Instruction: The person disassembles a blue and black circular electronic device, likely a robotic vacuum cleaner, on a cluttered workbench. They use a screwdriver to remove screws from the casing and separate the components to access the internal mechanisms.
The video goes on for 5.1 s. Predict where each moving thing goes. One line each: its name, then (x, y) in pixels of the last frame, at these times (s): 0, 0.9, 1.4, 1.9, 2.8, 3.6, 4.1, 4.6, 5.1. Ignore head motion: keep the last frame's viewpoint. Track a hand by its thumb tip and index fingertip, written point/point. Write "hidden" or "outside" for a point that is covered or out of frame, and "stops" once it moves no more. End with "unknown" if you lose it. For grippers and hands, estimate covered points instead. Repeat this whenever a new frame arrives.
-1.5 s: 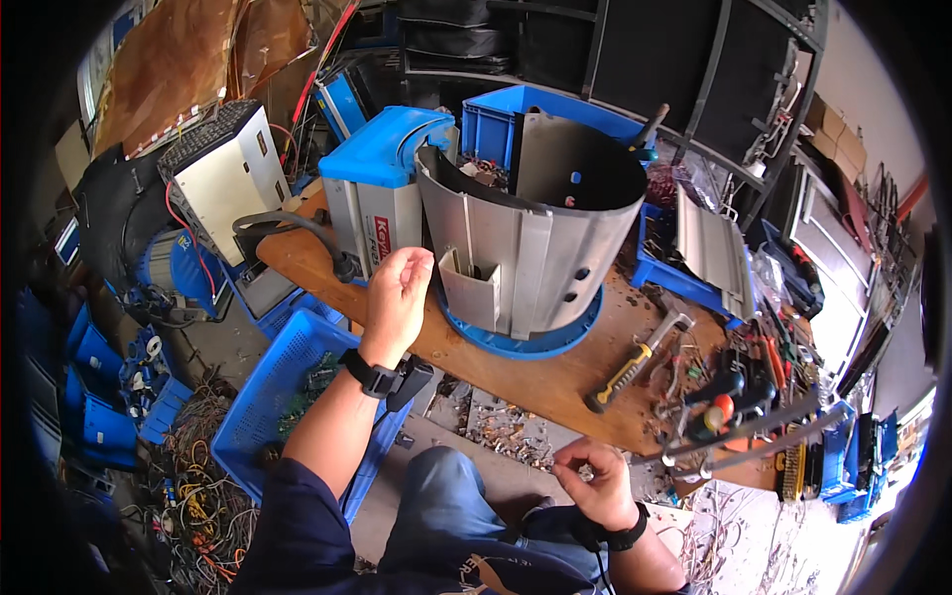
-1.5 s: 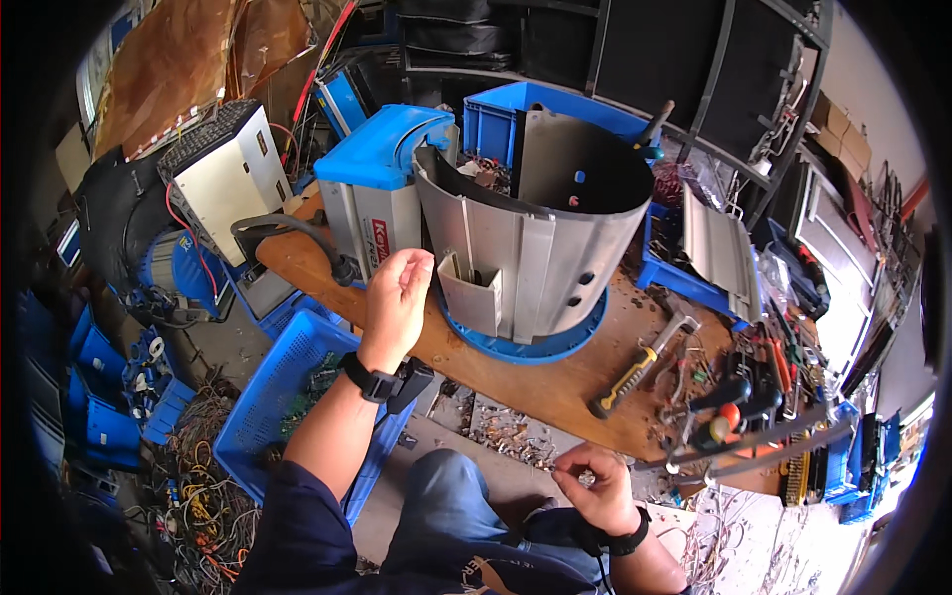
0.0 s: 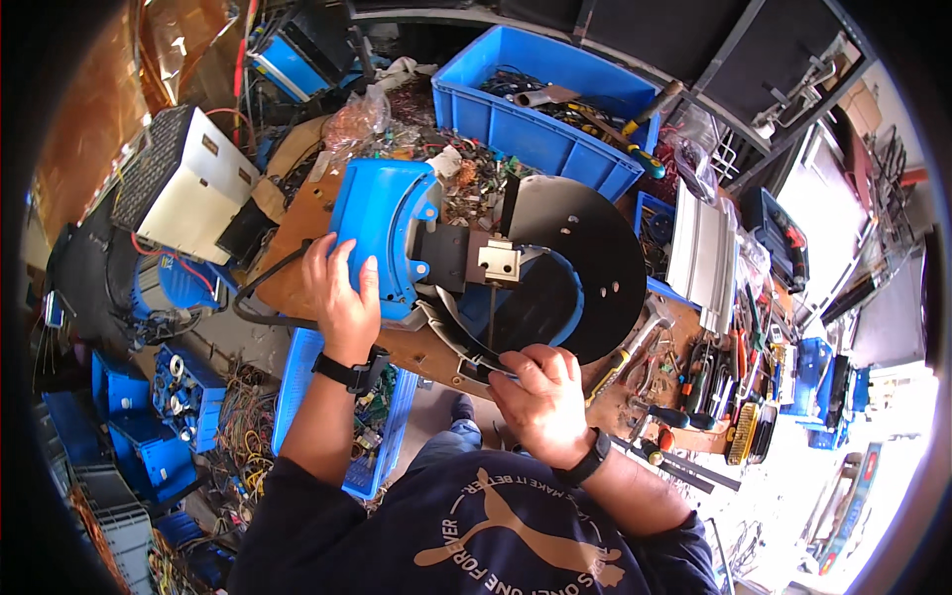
left hand: (371, 261)/(350, 242) (356, 267)/(346, 248) (352, 268)/(345, 248) (356, 265)/(349, 247) (430, 370)/(426, 322) (428, 352)/(419, 319) (430, 372)/(419, 333) (442, 377)/(430, 334) (443, 374)/(430, 338)
right hand: (502, 395)/(496, 378) (514, 412)/(512, 391) (517, 427)/(508, 413) (515, 427)/(512, 405) (545, 410)/(546, 395) (541, 407)/(540, 394) (549, 414)/(542, 399) (559, 415)/(556, 403) (559, 414)/(555, 400)

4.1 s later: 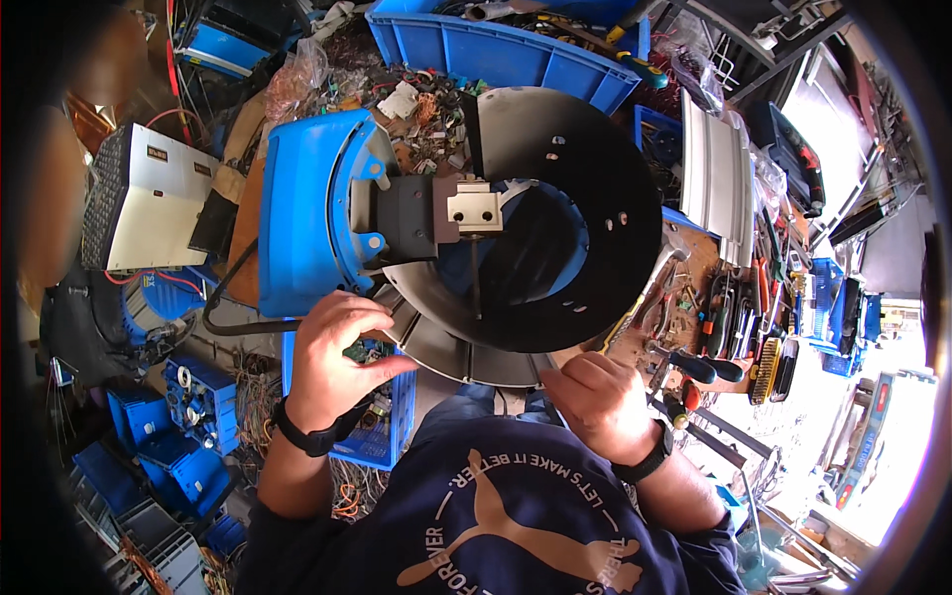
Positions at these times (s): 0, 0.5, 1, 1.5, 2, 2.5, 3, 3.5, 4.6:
left hand: (410, 364)/(385, 325) (425, 369)/(398, 324) (425, 366)/(399, 330) (429, 367)/(400, 332) (420, 364)/(395, 320) (414, 351)/(386, 308) (428, 333)/(399, 286) (436, 322)/(403, 283) (315, 292)/(283, 270)
right hand: (559, 392)/(549, 379) (571, 392)/(565, 381) (571, 392)/(564, 379) (573, 390)/(567, 378) (565, 392)/(563, 378) (555, 387)/(550, 372) (566, 371)/(560, 358) (569, 393)/(571, 378) (587, 357)/(598, 325)

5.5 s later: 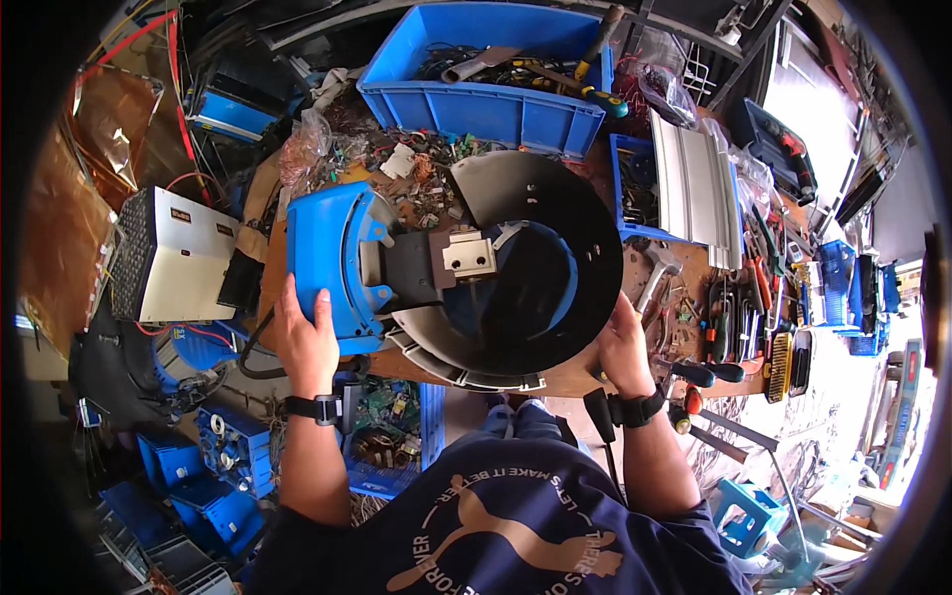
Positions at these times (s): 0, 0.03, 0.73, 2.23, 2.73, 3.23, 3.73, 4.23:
blue and grey cylindrical machine: (455, 268) (454, 267) (442, 293) (440, 312) (441, 316) (436, 313) (434, 318) (446, 315)
left hand: (322, 290)/(287, 273) (321, 290)/(287, 273) (295, 299)/(271, 278) (281, 302)/(264, 282) (285, 302)/(267, 280) stops
right hand: (594, 320)/(601, 282) (593, 319)/(599, 283) (601, 315)/(594, 300) (568, 330)/(578, 320) (570, 325)/(568, 326) (570, 306)/(572, 306) (587, 305)/(589, 304) (593, 326)/(590, 325)

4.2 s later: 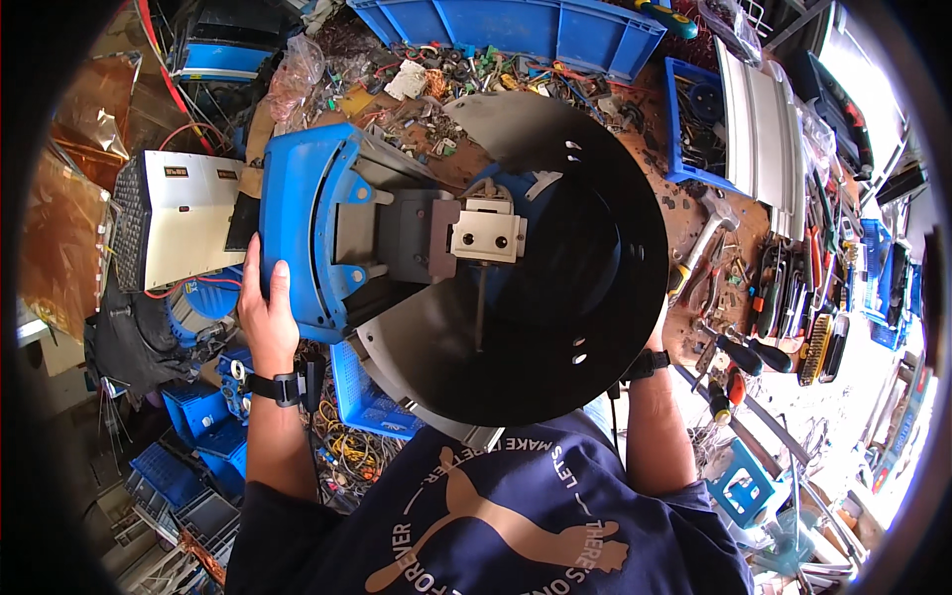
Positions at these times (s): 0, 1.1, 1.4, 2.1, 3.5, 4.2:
dark green-handled screwdriver: hidden hidden hidden hidden (767, 287) (863, 352)
left hand: (276, 262)/(255, 236) (277, 259)/(259, 238) (273, 254)/(256, 231) (271, 247)/(251, 224) (266, 349)/(237, 338) (283, 248)/(269, 230)
right hand: (633, 275)/(630, 272) (634, 312)/(639, 298) (643, 336)/(658, 321) (613, 445)/(615, 433) (765, 314)/(767, 320) (881, 430)/(895, 368)

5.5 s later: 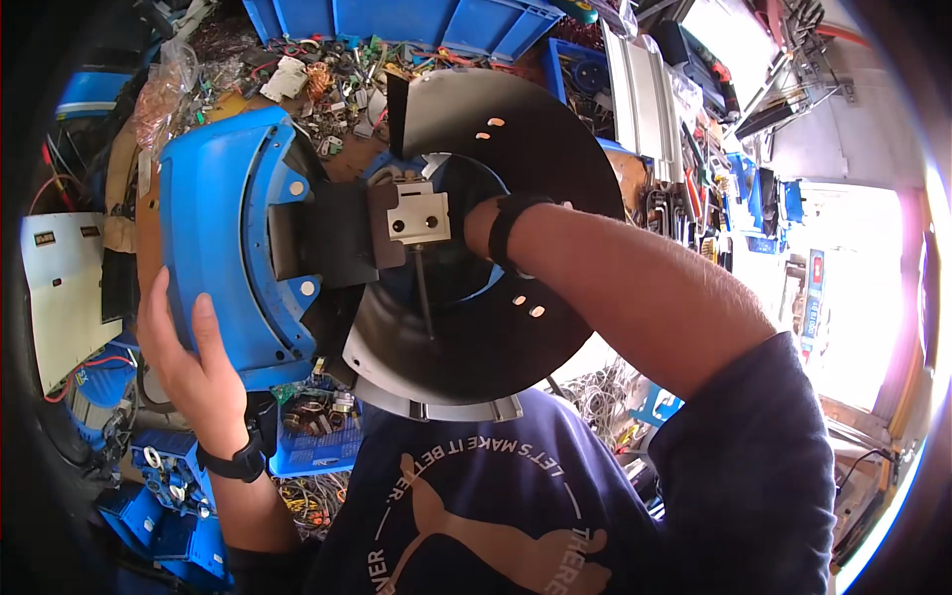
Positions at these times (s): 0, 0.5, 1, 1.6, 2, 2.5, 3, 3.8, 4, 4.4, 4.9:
right hand: (510, 245)/(504, 241) (503, 247)/(497, 241) (499, 247)/(492, 240) (498, 245)/(491, 237) (494, 244)/(486, 234) (498, 239)/(489, 229) (492, 237)/(482, 224) (487, 239)/(476, 225) (487, 243)/(476, 227) (487, 242)/(476, 227) (481, 248)/(468, 234)

